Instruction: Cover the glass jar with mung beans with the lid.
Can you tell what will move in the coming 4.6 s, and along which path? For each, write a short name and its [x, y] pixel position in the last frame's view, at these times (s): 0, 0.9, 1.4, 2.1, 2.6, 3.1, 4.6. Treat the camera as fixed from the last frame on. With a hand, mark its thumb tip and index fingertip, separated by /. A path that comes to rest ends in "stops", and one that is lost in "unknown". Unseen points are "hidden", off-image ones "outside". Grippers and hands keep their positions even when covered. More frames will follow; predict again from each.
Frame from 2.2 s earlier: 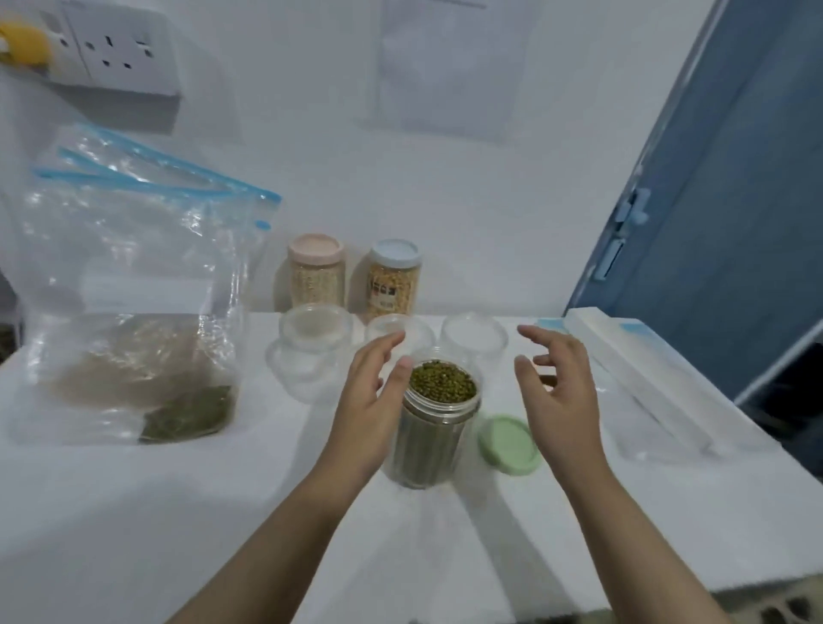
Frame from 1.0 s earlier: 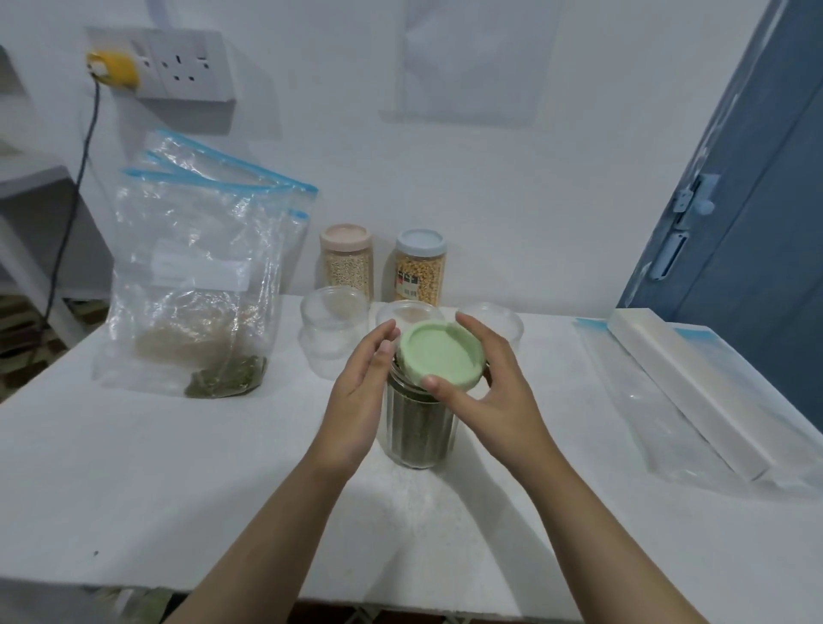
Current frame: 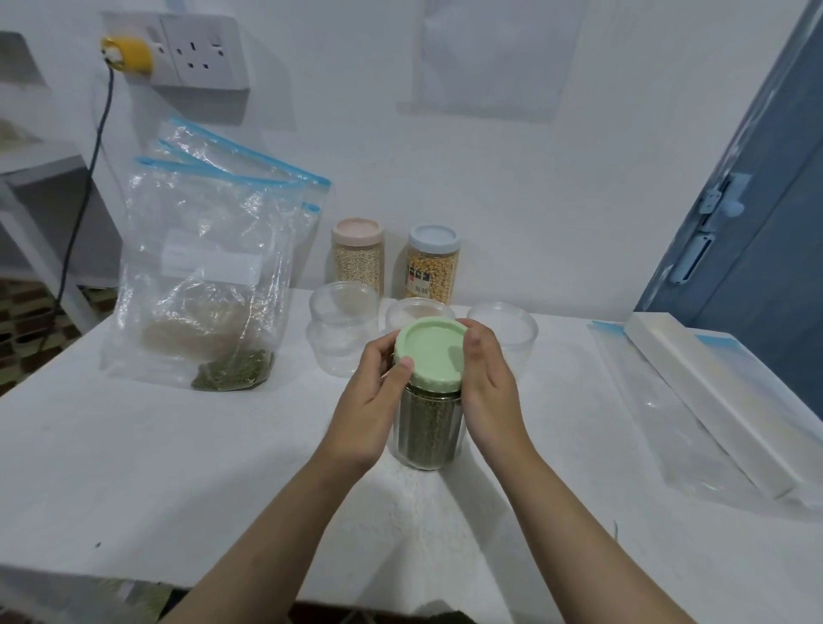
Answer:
left hand: [407, 356]/[412, 333] [417, 362]/[420, 334] [429, 369]/[409, 331] [408, 359]/[409, 330] [414, 356]/[417, 326] [416, 354]/[415, 328] [415, 364]/[418, 326]
right hand: [475, 328]/[450, 320] [457, 349]/[458, 322] [464, 345]/[449, 330] [474, 334]/[454, 330] [462, 346]/[456, 324] [467, 342]/[460, 335] [468, 345]/[454, 328]

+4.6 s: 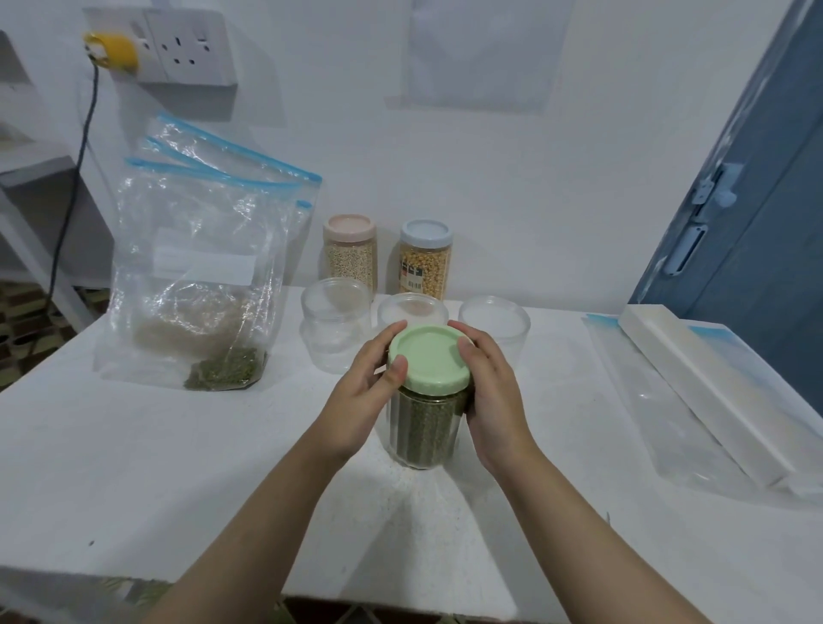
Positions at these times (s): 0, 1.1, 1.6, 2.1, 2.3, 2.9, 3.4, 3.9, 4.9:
light green lid: [431, 356] [536, 177] [519, 226] [502, 246] stops
ribbed glass jar of mung beans: [426, 418] [518, 247] [508, 278] [494, 291] [503, 284] stops
smooth clear jar: [500, 342] [500, 342] [500, 342] [500, 342] [500, 342] [508, 377] [408, 456] [393, 452] [379, 441]
clear round lid: [494, 316] [494, 316] [494, 316] [494, 316] [494, 316] [512, 345] [413, 409] [401, 406] [389, 397]
left hand: [405, 359]/[408, 321] [515, 166]/[516, 131] [505, 217]/[504, 203] [496, 228]/[481, 224] [506, 230]/[499, 228] [512, 341]/[494, 304] [403, 413]/[392, 373] [392, 418]/[386, 368] [372, 446]/[367, 363]
right hand: [458, 339]/[444, 322] [570, 166]/[563, 132] [540, 218]/[531, 206] [524, 231]/[513, 229] [542, 235]/[541, 232] [529, 348]/[536, 320] [429, 417]/[443, 398] [428, 397]/[417, 373] [423, 389]/[420, 369]

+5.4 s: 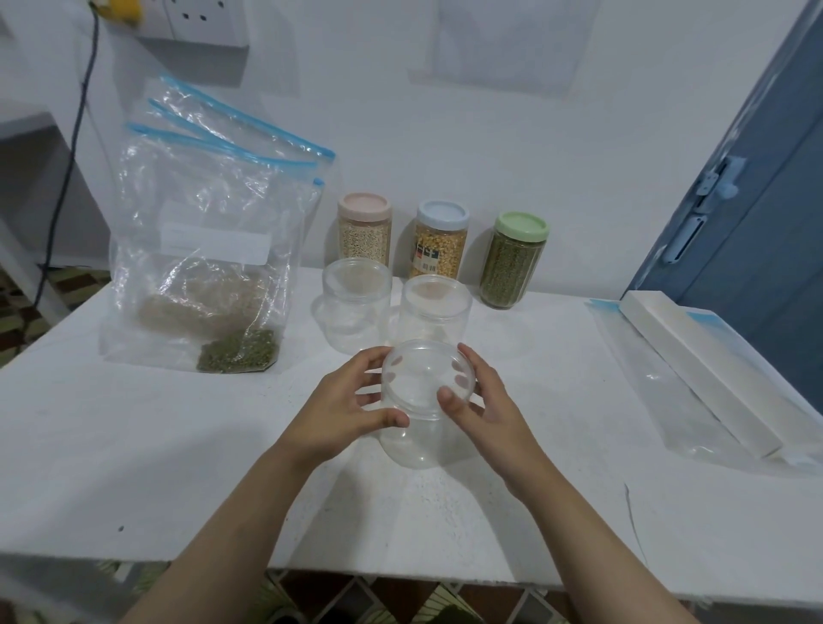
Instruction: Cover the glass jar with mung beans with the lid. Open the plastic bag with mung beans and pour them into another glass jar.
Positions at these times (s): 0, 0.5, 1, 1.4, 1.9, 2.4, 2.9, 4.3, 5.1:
smooth clear jar: [420, 421] [419, 422] [417, 419] [416, 421] [424, 403] [429, 392] stops
clear round lid: [428, 376] [425, 375] [427, 365] [433, 363] [503, 357] [508, 402] hidden [489, 399] [489, 399]
zip bag for mung beans: [210, 255] [210, 255] [210, 255] [210, 255] [210, 255] [210, 255] [210, 255] [270, 249] [299, 281]
left hand: [414, 424]/[398, 354] [408, 422]/[393, 354] [411, 421]/[393, 345] [409, 421]/[394, 353] [426, 407]/[401, 349] [443, 399]/[409, 344] [345, 290]/[325, 261] [153, 237]/[144, 192] [177, 260]/[181, 214]
right hand: [444, 384]/[454, 344] [455, 389]/[466, 352] [464, 381]/[462, 356] [440, 374]/[463, 348] [511, 378]/[529, 350] [504, 424]/[545, 392] [481, 302]/[480, 280] [326, 265]/[363, 202] [295, 201]/[299, 142]

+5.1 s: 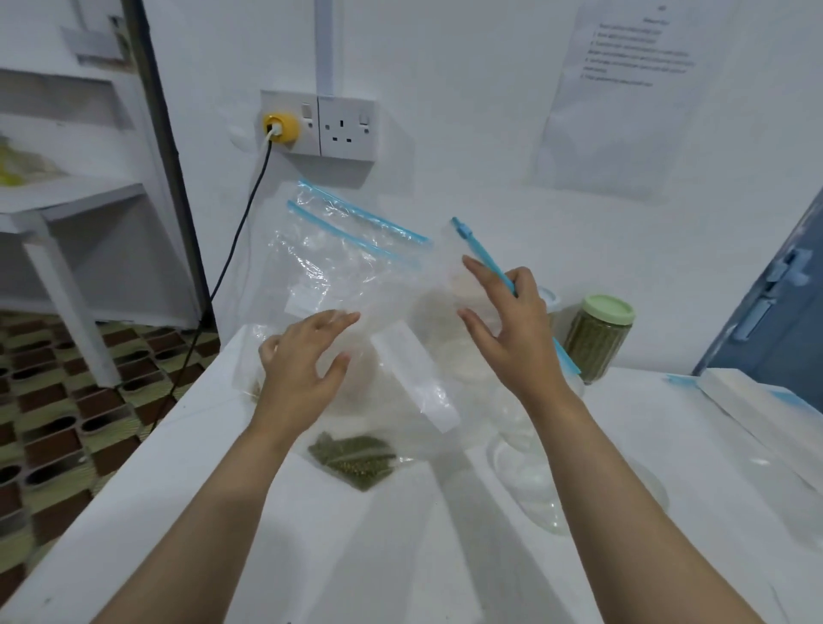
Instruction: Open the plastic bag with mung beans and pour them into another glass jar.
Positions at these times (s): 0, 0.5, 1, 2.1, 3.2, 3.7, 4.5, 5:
zip bag for mung beans: [422, 363] [447, 371] [482, 338] [522, 333] [549, 317] [559, 313] stops
left hand: [348, 351]/[354, 310] [361, 396]/[329, 353] [394, 329]/[346, 274] [442, 263]/[383, 185] [488, 224]/[446, 135] [507, 220]/[468, 128] [523, 220]/[491, 127] [532, 228]/[507, 134]
right hand: [463, 304]/[472, 255] [507, 334]/[538, 269] [585, 339]/[598, 277] [611, 360]/[657, 299] [607, 359]/[700, 304] [601, 365]/[690, 309] [607, 365]/[688, 318] [632, 382]/[672, 341]

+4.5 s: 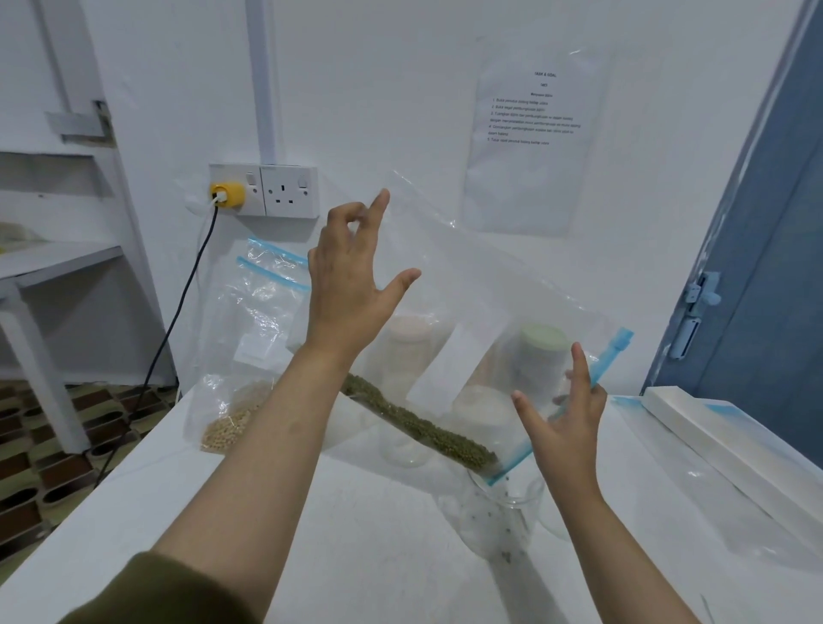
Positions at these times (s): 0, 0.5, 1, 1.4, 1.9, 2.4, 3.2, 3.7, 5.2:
zip bag for mung beans: [455, 347] [460, 349] [457, 350] [447, 347] [443, 347] [446, 348] [459, 347] [466, 343] [478, 346]
left hand: [415, 265]/[376, 191] [424, 271]/[390, 197] [431, 274]/[398, 201] [421, 278]/[388, 206] [387, 326]/[350, 270] [373, 358]/[309, 313] [374, 361]/[315, 309] [379, 350]/[323, 296] [390, 351]/[356, 299]
right hand: [515, 388]/[576, 340] [544, 402]/[573, 362] [509, 347]/[505, 307] [498, 326]/[489, 287] [492, 339]/[501, 289] [495, 345]/[505, 293] [510, 337]/[517, 290] [527, 332]/[534, 287] [530, 326]/[546, 279]

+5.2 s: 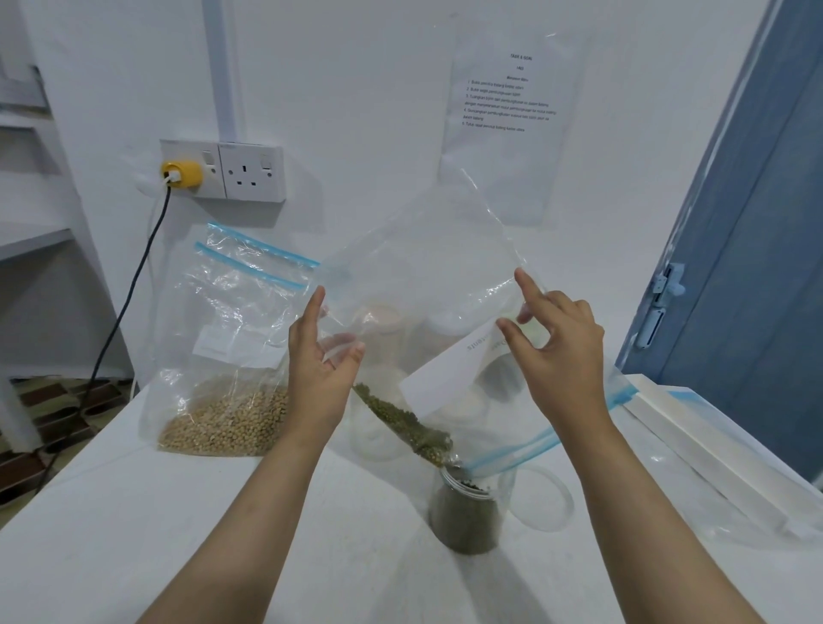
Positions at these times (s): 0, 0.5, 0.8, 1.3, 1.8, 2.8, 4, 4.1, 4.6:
zip bag for mung beans: [450, 338] [451, 337] [455, 335] [453, 335] [454, 337] [457, 335] [504, 336] [507, 339] [529, 351]
left hand: [359, 344]/[322, 289] [362, 337]/[326, 282] [363, 335]/[327, 279] [364, 334]/[327, 277] [367, 329]/[331, 271] [369, 321]/[340, 263] [419, 295]/[390, 232] [438, 321]/[393, 260] [453, 359]/[443, 306]
right hand: [503, 318]/[519, 270] [510, 315]/[529, 268] [513, 313]/[536, 262] [517, 314]/[538, 266] [524, 314]/[549, 264] [530, 315]/[558, 266] [567, 340]/[569, 339] [571, 345]/[577, 314] [593, 364]/[605, 325]

